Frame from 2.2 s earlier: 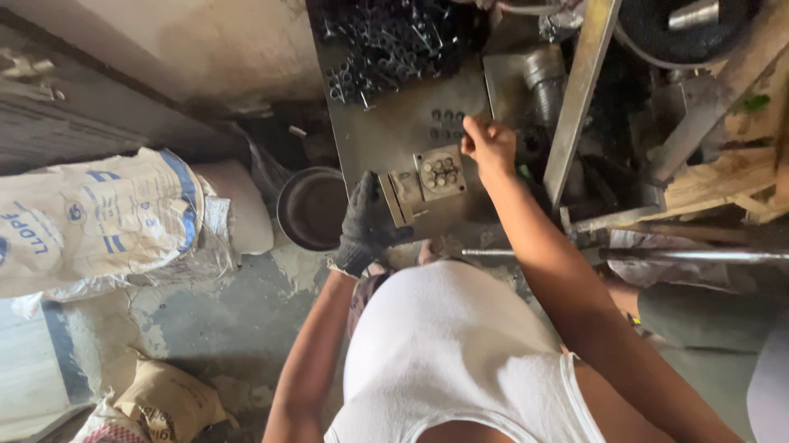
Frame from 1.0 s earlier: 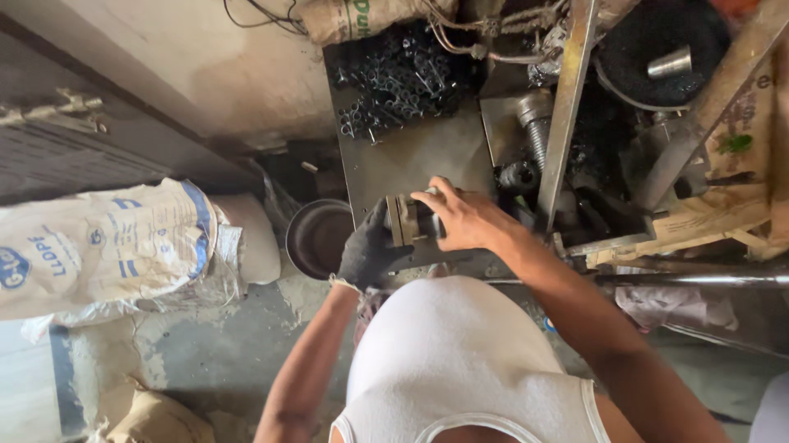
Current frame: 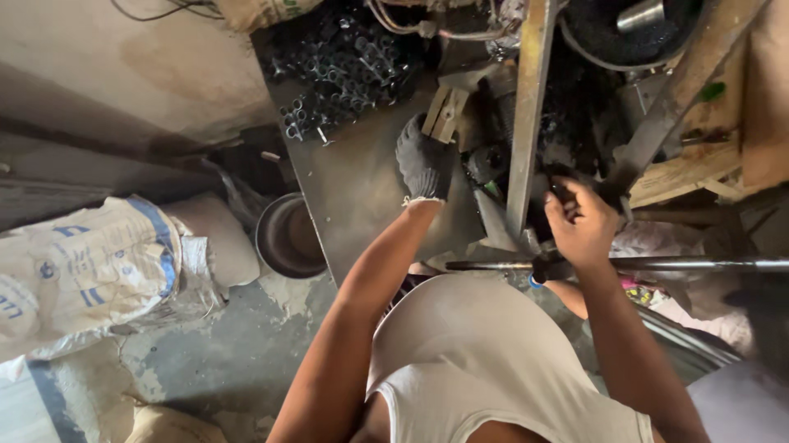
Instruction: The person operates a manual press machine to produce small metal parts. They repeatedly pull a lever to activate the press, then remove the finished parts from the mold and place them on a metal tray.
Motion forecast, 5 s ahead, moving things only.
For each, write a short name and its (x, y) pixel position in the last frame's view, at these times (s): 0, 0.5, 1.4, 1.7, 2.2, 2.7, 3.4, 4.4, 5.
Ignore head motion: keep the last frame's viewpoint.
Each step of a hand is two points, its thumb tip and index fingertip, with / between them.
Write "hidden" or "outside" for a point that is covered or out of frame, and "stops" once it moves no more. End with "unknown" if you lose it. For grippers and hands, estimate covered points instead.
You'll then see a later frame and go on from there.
thick metal mold half with guide pins: (440, 112) (446, 97) (455, 72) hidden hidden hidden (464, 69) stops
long steel screw handle bar: (549, 266) (549, 266) (549, 266) (549, 266) (595, 263) (535, 260) (534, 255) (555, 263) (530, 260)
left hand: (451, 131)/(421, 112) (437, 86)/(415, 71) (465, 83)/(447, 86) (478, 77)/(462, 78) (407, 207)/(400, 182) (383, 273)/(376, 257) (468, 292)/(465, 261) (457, 313)/(438, 310) (477, 289)/(472, 289)
right hand: (549, 193)/(560, 178) (540, 195)/(549, 188) (547, 196)/(555, 196) (547, 194)/(554, 190) (667, 274)/(668, 263) (509, 277)/(497, 258) (776, 229)/(737, 226) (722, 180)/(707, 180) (723, 145)/(734, 133)

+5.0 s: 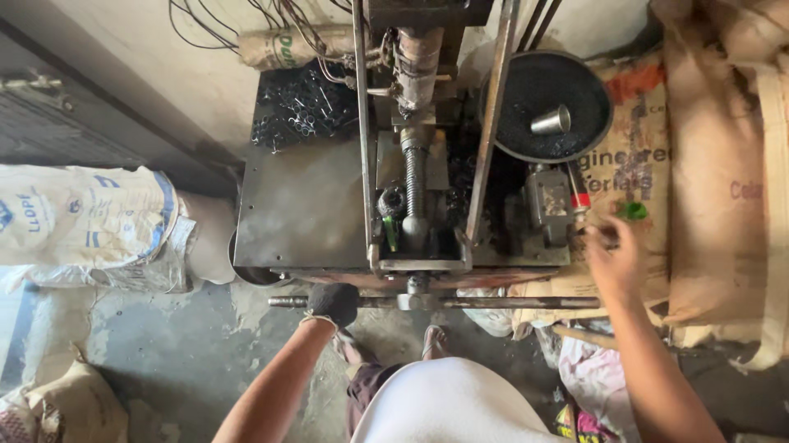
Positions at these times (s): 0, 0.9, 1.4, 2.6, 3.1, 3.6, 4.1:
small machine switch lever: (594, 229) (571, 200) (567, 198) (559, 186) (561, 191) (563, 177) (561, 183)
left hand: (353, 302)/(351, 302) (363, 321)/(355, 319) (365, 316)/(358, 316) (368, 313)/(354, 316) (367, 315)/(355, 315) (365, 308)/(353, 310) (367, 294)/(358, 296)
right hand: (588, 230)/(602, 223) (557, 186)/(560, 178) (558, 188)/(560, 179) (560, 183)/(563, 176) (564, 183)/(564, 176) (573, 175)/(571, 168) (572, 168)/(571, 166)

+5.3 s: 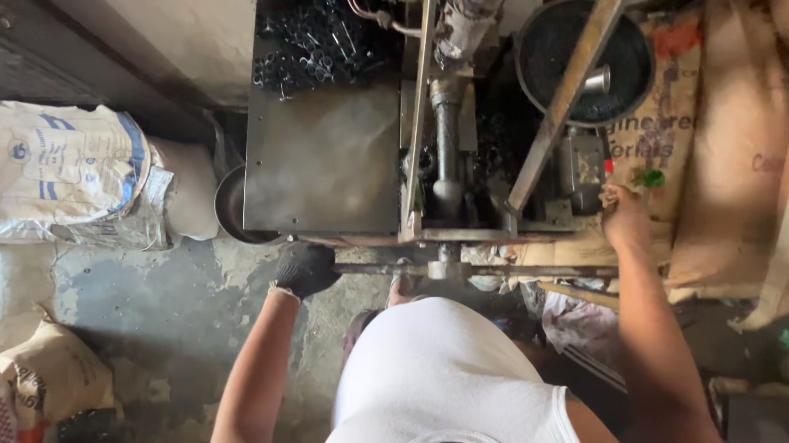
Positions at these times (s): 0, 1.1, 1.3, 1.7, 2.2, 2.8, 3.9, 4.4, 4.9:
thick metal mold half with guide pins: (435, 79) (435, 79) (435, 79) (435, 79) (435, 79) (435, 79) hidden (359, 129) (323, 167)
square metal mold plate with round cores: hidden hidden hidden hidden hidden hidden hidden (361, 133) (328, 166)
long steel screw handle bar: (448, 269) (458, 272) (461, 273) (469, 288) (455, 277) (456, 273) (424, 257) stops
left hand: (336, 267)/(329, 264) (341, 271)/(329, 269) (339, 273)/(326, 272) (352, 275)/(347, 276) (339, 227)/(345, 218) (312, 223)/(321, 215) (420, 88)/(398, 64) (342, 135)/(326, 103) (324, 185)/(301, 130)
right hand: (613, 193)/(607, 181) (635, 109)/(647, 99) (674, 236)/(654, 239) (684, 286)/(660, 282) (357, 276)/(365, 268) (643, 260)/(629, 257) (465, 98)/(461, 100) (436, 166)/(441, 158) (433, 179)/(438, 179)

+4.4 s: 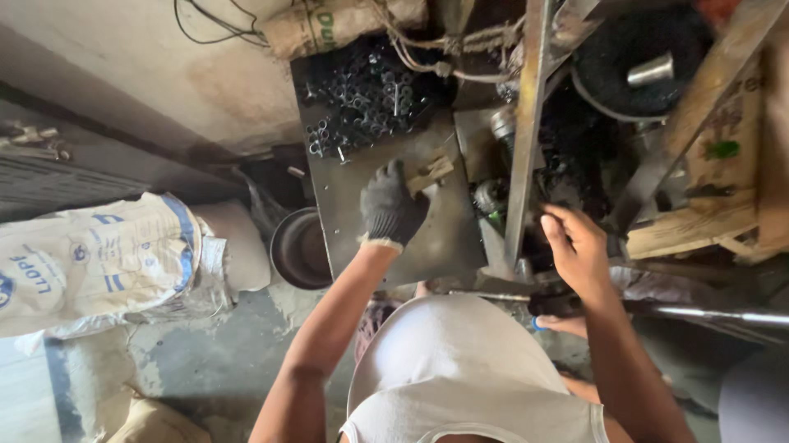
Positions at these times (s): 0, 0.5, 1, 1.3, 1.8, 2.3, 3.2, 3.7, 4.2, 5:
thick metal mold half with guide pins: (428, 176) (399, 226) (423, 229) (421, 237) (416, 242) (387, 256) (366, 256) (367, 255) (369, 253) (405, 241)
square metal mold plate with round cores: (434, 182) (409, 225) (433, 228) (430, 233) (425, 240) (406, 230) (406, 230) (406, 230) (403, 234) (410, 248)
black molded ring cluster: hidden hidden hidden hidden hidden (405, 234) (391, 241) (407, 151) stops
left hand: (423, 194)/(396, 163) (414, 248)/(380, 200) (430, 258)/(404, 194) (428, 261)/(426, 200) (420, 267)/(422, 210) (393, 276)/(391, 248) (378, 289)/(346, 232) (375, 291)/(332, 232) (374, 285)/(343, 237) (407, 259)/(390, 231)
right hand: (547, 219)/(546, 206) (544, 231)/(548, 229) (548, 230)/(551, 228) (544, 229)/(548, 228) (544, 225)/(547, 225) (544, 229)/(543, 223) (404, 242)/(402, 239) (418, 170)/(429, 154) (433, 246)/(397, 214) (440, 178)/(451, 152)

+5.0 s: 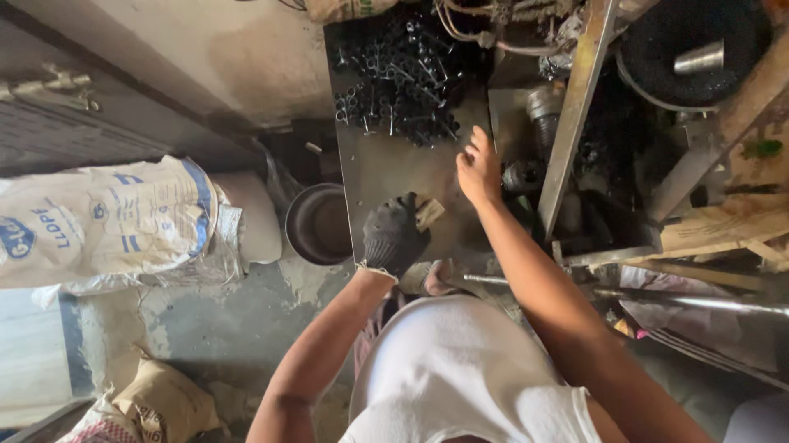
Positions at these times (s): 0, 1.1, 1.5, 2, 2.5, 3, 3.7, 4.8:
thick metal mold half with guide pins: (425, 213) (503, 98) (511, 89) (520, 78) (526, 68) stops
square metal mold plate with round cores: (433, 218) (518, 103) hidden hidden hidden hidden hidden hidden
small bunch of black molded rings: hidden hidden hidden hidden hidden hidden (363, 106) (381, 126)
left hand: (429, 229)/(413, 201) (516, 118)/(482, 97) (501, 73)/(497, 69) (520, 83)/(509, 87) (408, 246)/(406, 230) (414, 249)/(411, 236) (389, 212)/(376, 195) (404, 153)/(398, 141)
right hand: (463, 155)/(476, 129) (601, 204)/(616, 190) (594, 201)/(602, 192) (605, 198)/(610, 189) (663, 305)/(675, 285) (567, 308)/(548, 289) (488, 203)/(484, 190) (468, 157)/(477, 137)

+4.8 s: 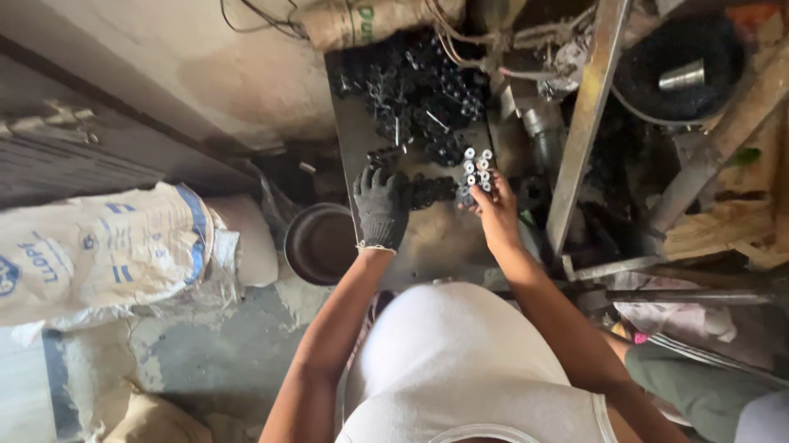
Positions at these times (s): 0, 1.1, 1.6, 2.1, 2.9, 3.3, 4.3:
large bunch of black molded rings: (476, 175) (456, 222) (417, 245) (370, 264) hidden hidden hidden
small bunch of black molded rings: (383, 160) (385, 216) (326, 256) (299, 301) hidden hidden hidden
bunch of black molded rings: (429, 192) (429, 192) (429, 192) (429, 192) (432, 200) (459, 206) (483, 219)
small bunch of black molded rings: hidden (389, 158) (389, 158) (389, 158) (389, 158) (407, 133) (407, 188)
left hand: (408, 185)/(401, 174) (397, 230)/(367, 199) (340, 272)/(312, 250) (312, 314)/(287, 292) (357, 226)/(341, 205) (424, 133)/(418, 117) (426, 197)/(423, 177)
right hand: (469, 187)/(476, 167) (473, 219)/(447, 214) (438, 251)/(401, 234) (390, 248)/(355, 259) (428, 223)/(434, 182) (444, 226)/(446, 196) (503, 202)/(481, 194)

